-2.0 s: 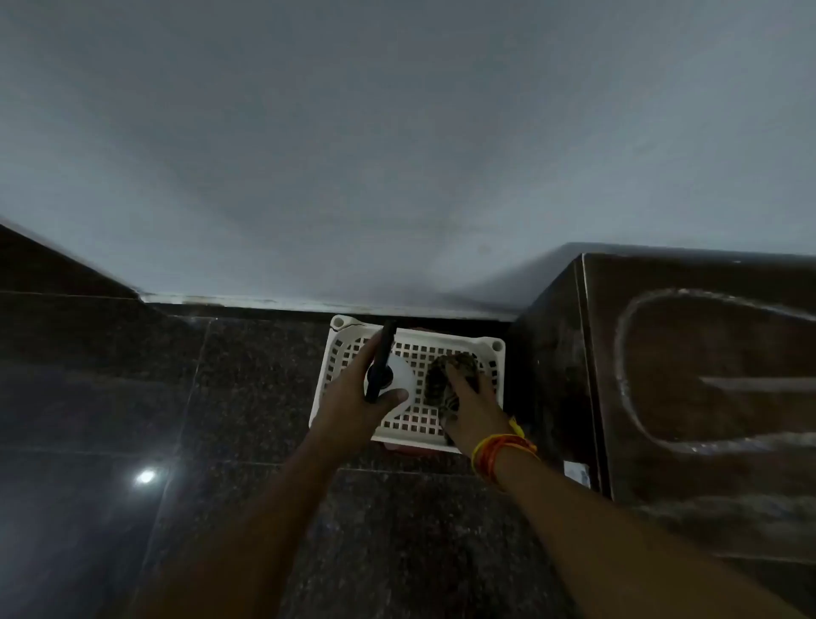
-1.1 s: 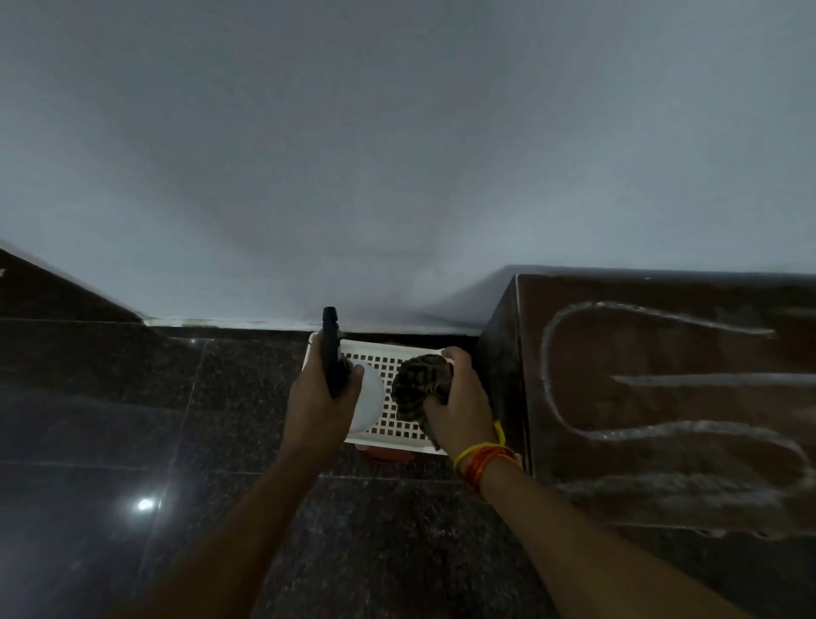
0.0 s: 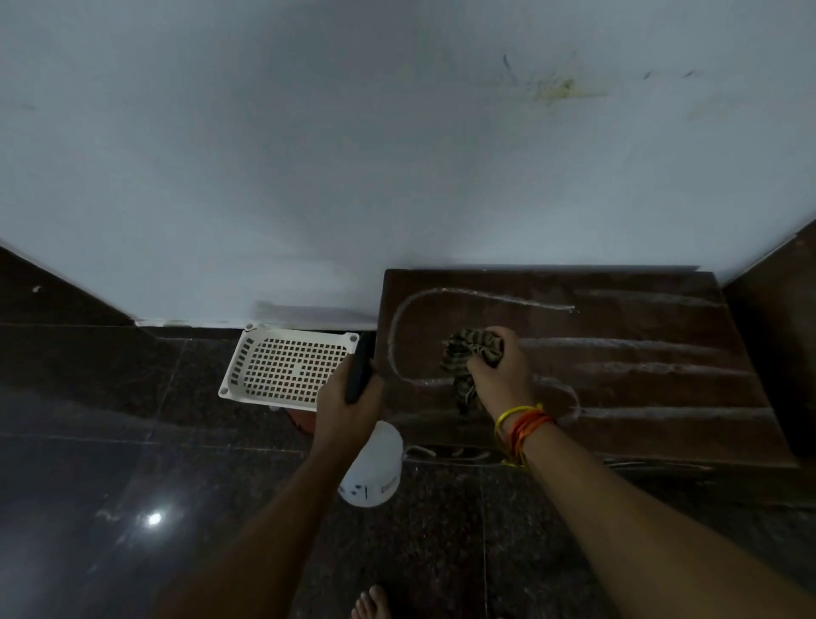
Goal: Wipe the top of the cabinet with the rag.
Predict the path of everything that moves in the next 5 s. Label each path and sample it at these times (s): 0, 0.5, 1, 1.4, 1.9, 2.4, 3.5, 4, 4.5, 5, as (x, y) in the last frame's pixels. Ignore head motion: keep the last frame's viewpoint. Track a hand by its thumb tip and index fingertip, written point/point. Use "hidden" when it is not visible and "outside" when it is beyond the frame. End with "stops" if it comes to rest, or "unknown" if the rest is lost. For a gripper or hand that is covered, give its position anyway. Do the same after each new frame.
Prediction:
white spray bottle with black nozzle: (374, 459) (382, 525) (397, 506) (410, 560) (333, 614) (381, 584) (355, 506) (334, 471) (327, 471) (317, 451)
dark checked rag: (469, 360) (513, 380) (532, 379) (562, 385) (529, 396) (537, 387) (459, 397) (444, 384) (432, 371) (411, 371)
left hand: (380, 374)/(383, 376) (397, 411)/(399, 421) (413, 402)/(418, 412) (441, 460)/(441, 471) (364, 500)/(368, 500) (408, 478)/(413, 488) (365, 421)/(368, 430) (347, 391)/(347, 403) (338, 389)/(340, 401) (326, 371)/(327, 379)
right hand: (473, 355)/(478, 333) (517, 370)/(523, 350) (536, 374)/(541, 354) (566, 382)/(575, 362) (534, 394)/(542, 371) (541, 386)/(551, 363) (429, 414)/(433, 389) (411, 406)/(423, 374) (400, 393)/(411, 363) (379, 392)/(389, 362)

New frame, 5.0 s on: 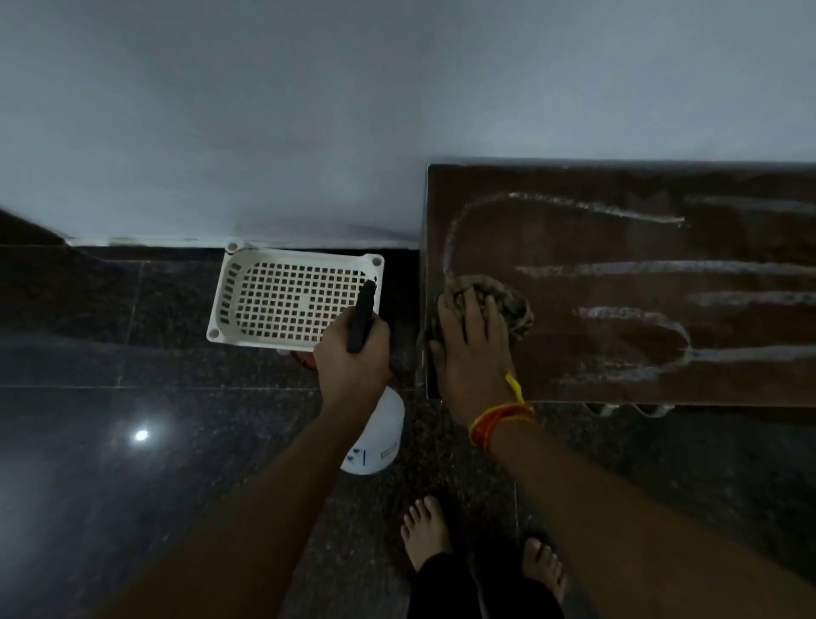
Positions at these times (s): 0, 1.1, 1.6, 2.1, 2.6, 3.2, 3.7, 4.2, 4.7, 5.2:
white spray bottle with black nozzle: (379, 426) (388, 427) (386, 392) (380, 365) (381, 353) (384, 338) (385, 341) (393, 366) (409, 421) (436, 450)
dark checked rag: (482, 310) (471, 288) (474, 284) (471, 242) (471, 227) (467, 173) (470, 172) (523, 224) (530, 270) (536, 306)
left hand: (375, 316)/(381, 329) (384, 319)/(392, 327) (384, 288)/(391, 299) (376, 264)/(381, 279) (381, 257)/(389, 266) (388, 249)/(395, 255) (392, 254)/(398, 255) (397, 258)/(402, 274) (409, 303)/(417, 318) (432, 322)/(440, 342)
right hand: (439, 339)/(448, 298) (428, 313)/(436, 275) (430, 313)/(437, 276) (431, 267)/(439, 230) (431, 249)/(441, 215) (432, 192)/(439, 161) (436, 192)/(441, 160) (486, 246)/(495, 212) (492, 294)/(497, 259) (496, 332)/(501, 291)

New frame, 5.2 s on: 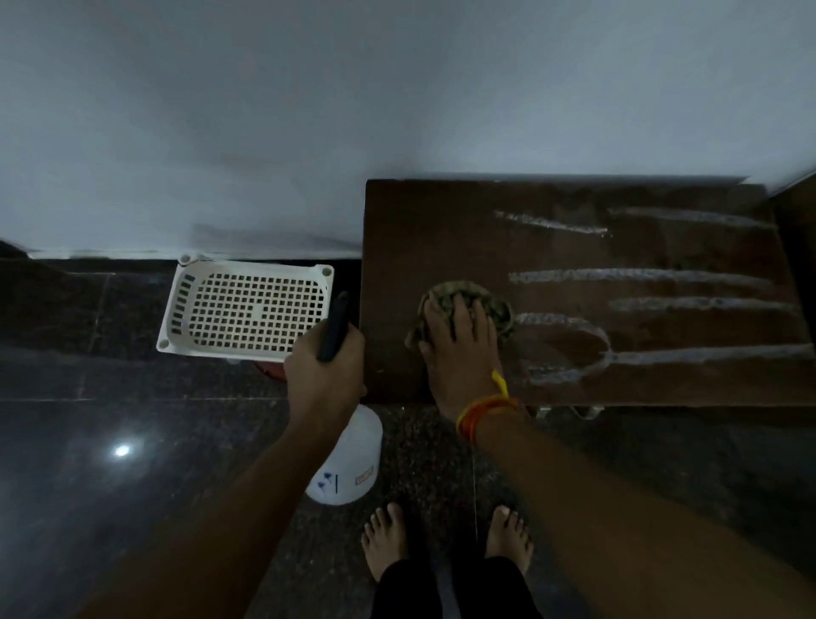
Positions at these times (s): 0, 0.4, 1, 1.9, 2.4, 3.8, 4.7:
white spray bottle with black nozzle: (351, 453) (379, 460) (403, 459) (451, 452) (473, 428) (473, 330) (472, 339)
dark checked rag: (463, 314) (469, 310) (491, 369) (521, 319) (534, 309) (533, 239) (527, 194)
left hand: (351, 330)/(359, 349) (378, 339)/(384, 355) (404, 339)/(408, 356) (449, 328)/(457, 341) (468, 307)/(477, 314) (471, 224)/(480, 223) (470, 231)/(477, 232)
right hand: (425, 339)/(431, 300) (431, 334)/(439, 296) (454, 403)/(459, 367) (484, 340)/(489, 301) (495, 333)/(502, 295) (496, 260)/(502, 230) (493, 210)/(496, 181)

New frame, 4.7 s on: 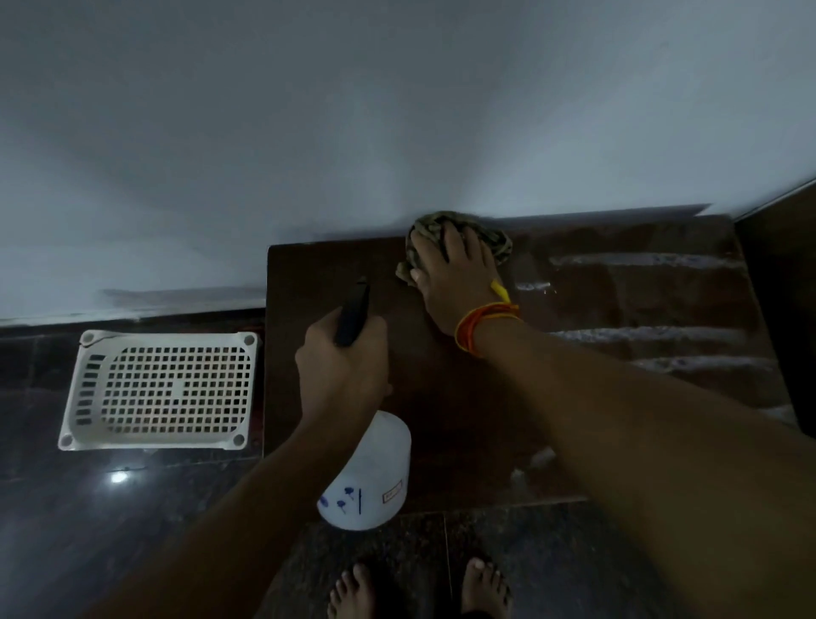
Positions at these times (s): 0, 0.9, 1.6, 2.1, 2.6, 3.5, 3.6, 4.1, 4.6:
white spray bottle with black nozzle: (372, 467) (419, 604) outside outside outside outside outside outside outside
dark checked rag: (456, 246) (482, 432) (485, 436) (494, 483) (649, 436) outside outside (731, 408) (769, 407)
left hand: (372, 321)/(377, 324) (406, 425)/(414, 436) (390, 491)/(396, 500) (415, 497)/(423, 510) (547, 491)/(565, 513) (696, 585)/(717, 601) (676, 594)/(704, 606) (589, 557)/(617, 600) (624, 582)/outside
right hand: (418, 269)/(421, 232) (438, 477)/(439, 430) (439, 466)/(440, 417) (470, 528)/(450, 478) (646, 471)/(647, 419) outside outside (729, 431)/(736, 380) (765, 426)/(779, 377)

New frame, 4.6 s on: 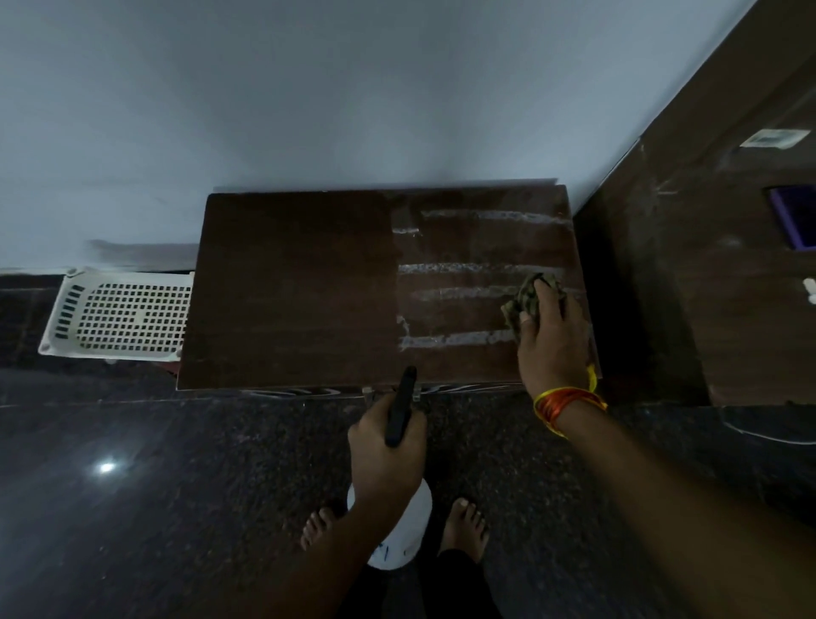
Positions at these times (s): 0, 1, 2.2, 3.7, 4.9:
white spray bottle with black nozzle: (402, 521) (379, 407) (357, 405) (338, 421) (329, 374)
dark checked rag: (533, 301) (610, 293) (545, 305) (440, 318) (425, 317)
left hand: (411, 411)/(413, 431) (505, 400)/(493, 376) (455, 368)/(444, 359) (346, 316)/(343, 332) (342, 271)/(344, 284)
right hand: (528, 313)/(541, 280) (604, 305)/(618, 272) (541, 320)/(548, 287) (402, 341)/(409, 305) (390, 340)/(397, 306)

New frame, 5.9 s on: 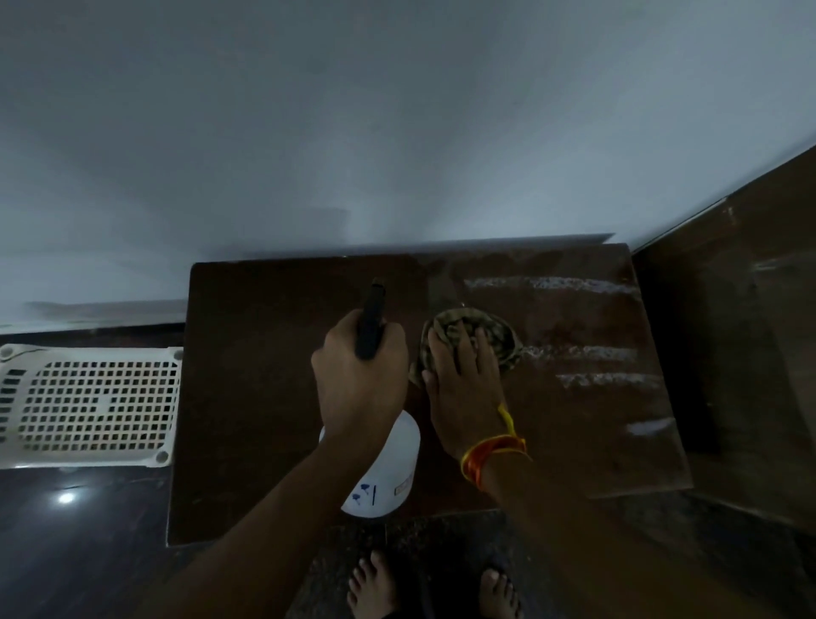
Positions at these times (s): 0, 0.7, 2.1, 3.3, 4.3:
white spray bottle with black nozzle: (389, 461) (370, 435) (402, 483) (483, 612) (525, 605)
dark checked rag: (468, 342) (452, 276) (480, 281) (513, 440) (569, 443)
left hand: (389, 323)/(397, 338) (374, 300)/(378, 315) (396, 340)/(400, 356) (460, 455)/(474, 473) (505, 454)/(511, 476)
right hand: (429, 371)/(435, 331) (416, 294)/(423, 259) (445, 304)/(452, 265) (480, 478)/(476, 431) (529, 474)/(536, 426)

